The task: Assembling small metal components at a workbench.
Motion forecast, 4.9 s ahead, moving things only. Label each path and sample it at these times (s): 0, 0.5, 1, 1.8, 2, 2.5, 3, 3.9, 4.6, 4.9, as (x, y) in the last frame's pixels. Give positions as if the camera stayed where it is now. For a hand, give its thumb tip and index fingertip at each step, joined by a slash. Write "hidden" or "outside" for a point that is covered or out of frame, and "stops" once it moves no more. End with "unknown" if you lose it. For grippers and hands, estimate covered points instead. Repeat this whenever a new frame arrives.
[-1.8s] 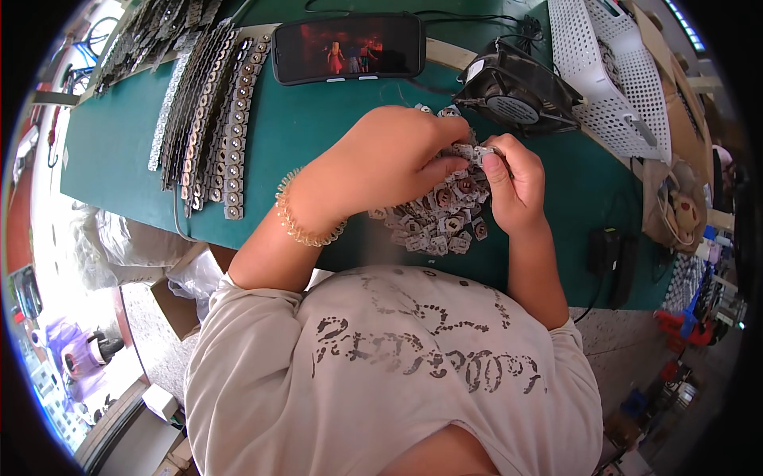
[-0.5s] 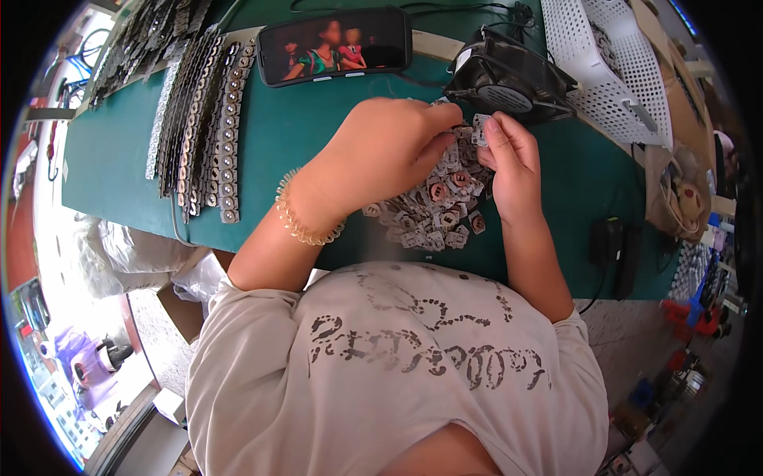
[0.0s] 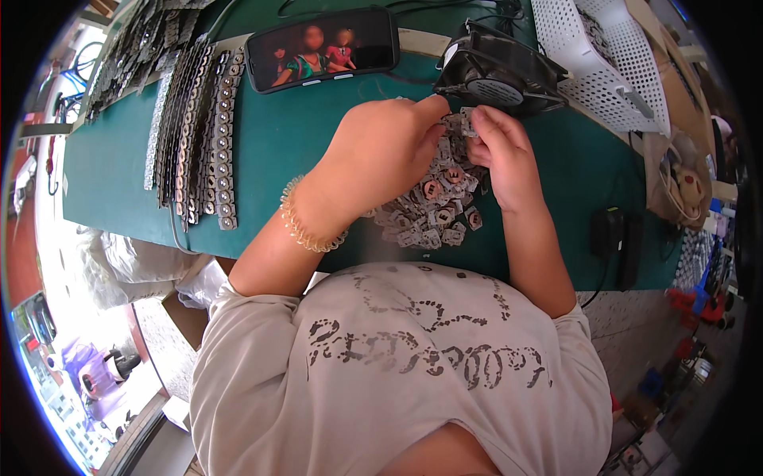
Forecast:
strip of small circuit boards: (444, 121) (444, 120) (437, 114) (444, 121) (434, 110) (444, 133) (447, 138) (442, 146) (443, 164) (439, 133)
small square circuit board: hidden hidden hidden hidden hidden (459, 130) (457, 139) (459, 146) (466, 165) (457, 134)
left hand: (435, 129)/(433, 117) (436, 130)/(429, 121) (435, 122)/(431, 110) (431, 127)/(431, 116) (428, 120)/(429, 108) (440, 151)/(435, 126) (443, 149)/(441, 134) (446, 159)/(438, 149) (448, 177)/(448, 168) (436, 149)/(430, 134)
right hand: (474, 108)/(471, 130) (473, 104)/(474, 128) (478, 101)/(480, 127) (473, 109)/(481, 132) (470, 112)/(476, 135) (474, 123)/(460, 140) (470, 129)/(469, 146) (457, 146)/(457, 151) (474, 153)/(472, 175) (460, 130)/(462, 144)

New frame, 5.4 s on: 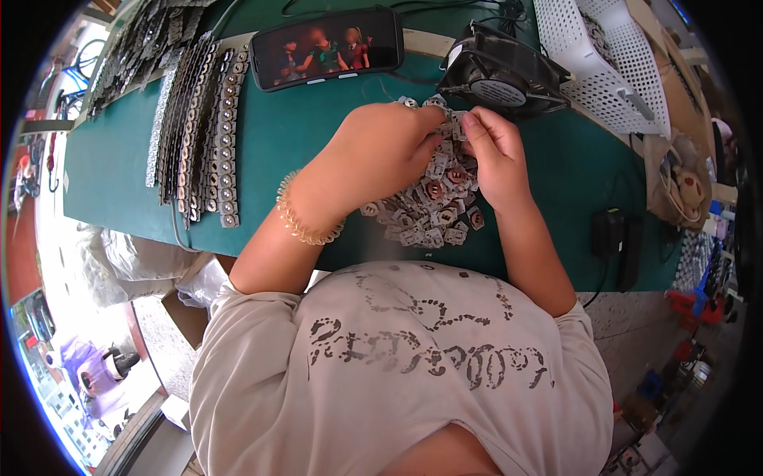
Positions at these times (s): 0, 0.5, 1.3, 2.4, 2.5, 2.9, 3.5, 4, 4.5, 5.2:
strip of small circuit boards: (439, 130) (440, 126) (440, 118) (427, 141) (429, 141) (440, 143) (442, 153) (448, 147) (448, 138) (449, 121)
silver coin cell battery: hidden hidden hidden (475, 121) (462, 129) (462, 134) hidden hidden hidden hidden
small square circuit board: hidden hidden hidden hidden hidden hidden (457, 153) (475, 149) (472, 140) (468, 126)
left hand: (434, 141)/(430, 128) (434, 132)/(428, 125) (433, 130)/(428, 121) (443, 159)/(440, 118) (447, 165)/(440, 122) (448, 162)/(439, 138) (446, 166)/(447, 146) (457, 162)/(449, 159) (451, 151)/(445, 141) (441, 133)/(441, 118)
right hand: (463, 115)/(460, 137) (467, 109)/(463, 134) (472, 107)/(466, 132) (481, 113)/(473, 139) (468, 123)/(467, 144) (463, 132)/(467, 146) (455, 152)/(457, 154) (484, 134)/(479, 160) (480, 128)/(482, 153) (477, 109)/(467, 129)

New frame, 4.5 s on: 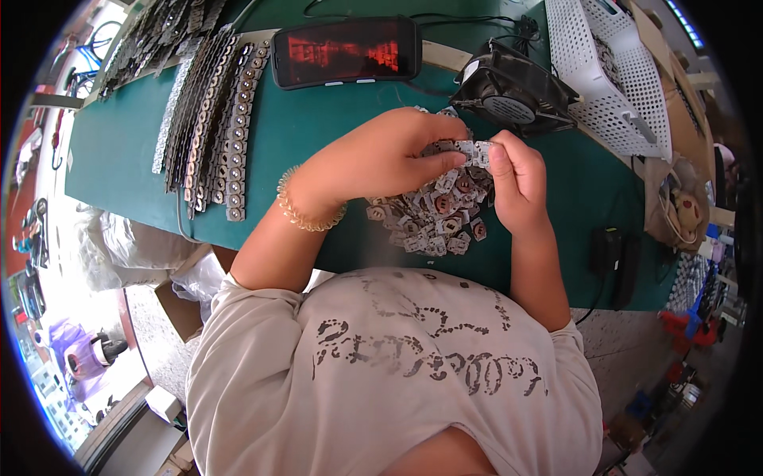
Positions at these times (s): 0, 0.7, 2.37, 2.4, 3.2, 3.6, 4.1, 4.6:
strip of small circuit boards: (459, 150) (461, 134) (461, 138) (463, 138) (452, 151) (452, 157) (461, 152) (463, 162)
small square circuit board: (482, 154) (478, 139) (477, 136) (477, 136) hidden hidden hidden hidden
small square circuit board: hidden hidden hidden hidden (467, 153) (465, 162) (485, 156) (488, 166)
left hand: (461, 162)/(456, 153) (453, 144)/(453, 130) (454, 144)/(447, 134) (454, 145)/(448, 135) (460, 162)/(463, 159) (463, 169)/(465, 166) (466, 160)/(458, 163) (472, 166)/(462, 177)
right hand: (490, 142)/(490, 167) (488, 124)/(477, 142) (484, 122)/(471, 128) (484, 121)/(471, 126) (491, 144)/(483, 165) (467, 156)/(472, 169) (491, 148)/(481, 165) (500, 154)/(483, 177)

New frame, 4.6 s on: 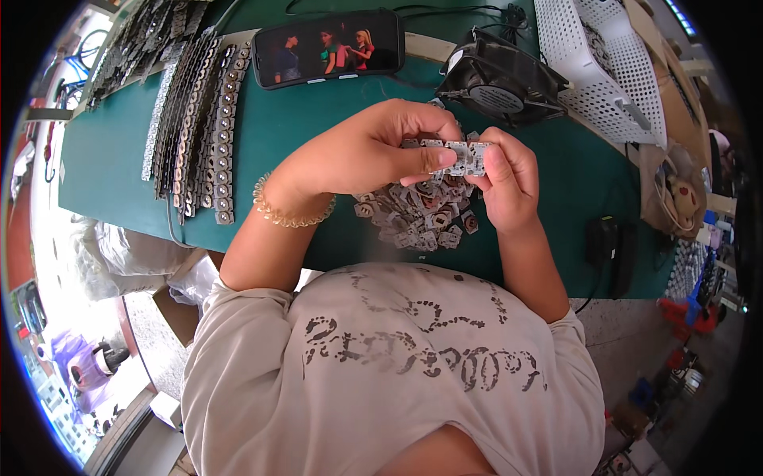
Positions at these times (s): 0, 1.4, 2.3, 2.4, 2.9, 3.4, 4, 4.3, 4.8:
strip of small circuit boards: (451, 155) (450, 145) (437, 125) (437, 122) (450, 127) (451, 126) (453, 126) (458, 128) (465, 151)
small square circuit board: (477, 158) (480, 147) (479, 133) (481, 129) (470, 128) (469, 126) (468, 127) (477, 128) hidden
left hand: (460, 159)/(450, 170) (458, 153)/(458, 156) (446, 135)/(443, 128) (443, 134)/(440, 123) (446, 138)/(447, 127) (447, 135)/(446, 124) (446, 136)/(446, 124) (444, 136)/(453, 123) (461, 158)/(469, 153)
right hand: (489, 145)/(473, 169) (494, 130)/(476, 158) (488, 123)/(477, 142) (487, 119)/(477, 136) (479, 113)/(466, 126) (475, 116)/(461, 117) (478, 116)/(465, 119) (489, 115)/(474, 121) (501, 117)/(487, 142)

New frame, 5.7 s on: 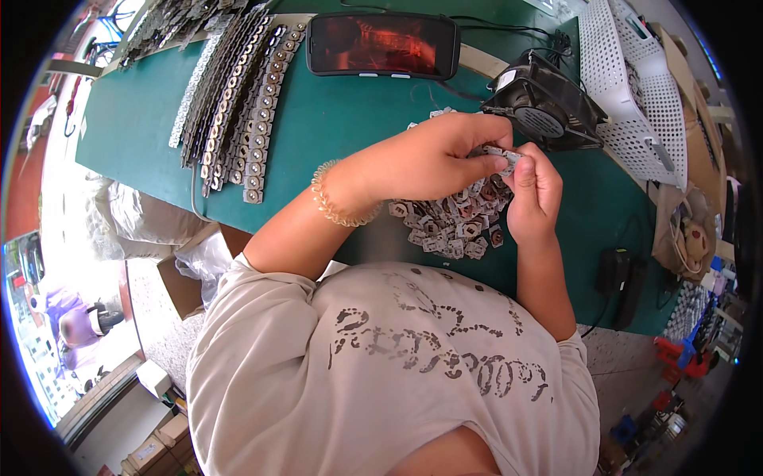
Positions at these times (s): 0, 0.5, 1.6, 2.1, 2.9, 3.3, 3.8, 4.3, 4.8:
strip of small circuit boards: (502, 156) (506, 159) (513, 163) (512, 164) (501, 142) (502, 137) (504, 136) (499, 139) (502, 161)
small square circuit board: (511, 159) (517, 161) (532, 171) (531, 172) (516, 146) (511, 145) (512, 145) (512, 146) hidden
left hand: (502, 162)/(504, 164) (510, 170)/(513, 166) (509, 162)/(515, 171) (512, 162)/(513, 174) (497, 153)/(495, 142) (497, 147)/(489, 141) (497, 145)/(489, 139) (495, 146)/(492, 141) (503, 162)/(507, 166)
right hand: (520, 153)/(507, 171) (526, 156)/(511, 176) (547, 159)/(526, 177) (546, 160)/(524, 178) (525, 135)/(516, 148) (519, 134)/(509, 149) (520, 133)/(515, 149) (520, 134)/(517, 150) (536, 143)/(517, 161)

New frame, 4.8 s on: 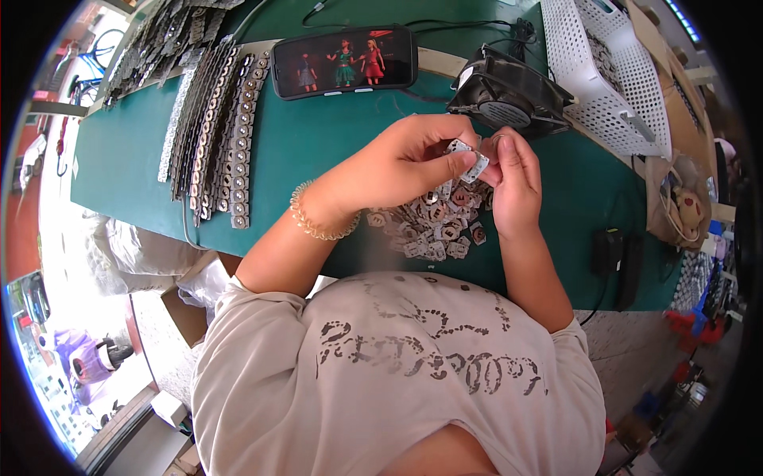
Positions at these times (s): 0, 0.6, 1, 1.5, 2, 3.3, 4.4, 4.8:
left hand: (469, 160)/(474, 164) (458, 158)/(459, 162) (459, 153)/(457, 157) (463, 157)/(465, 162) (464, 164)/(466, 168) (470, 144)/(463, 162) (475, 141)/(469, 157) (477, 148)/(471, 163)
right hand: (502, 136)/(486, 157) (479, 156)/(471, 175) (481, 159)/(480, 177) (476, 164)/(477, 180) (471, 167)/(472, 172) (493, 155)/(481, 171) (489, 151)/(477, 159) (490, 158)/(479, 173)

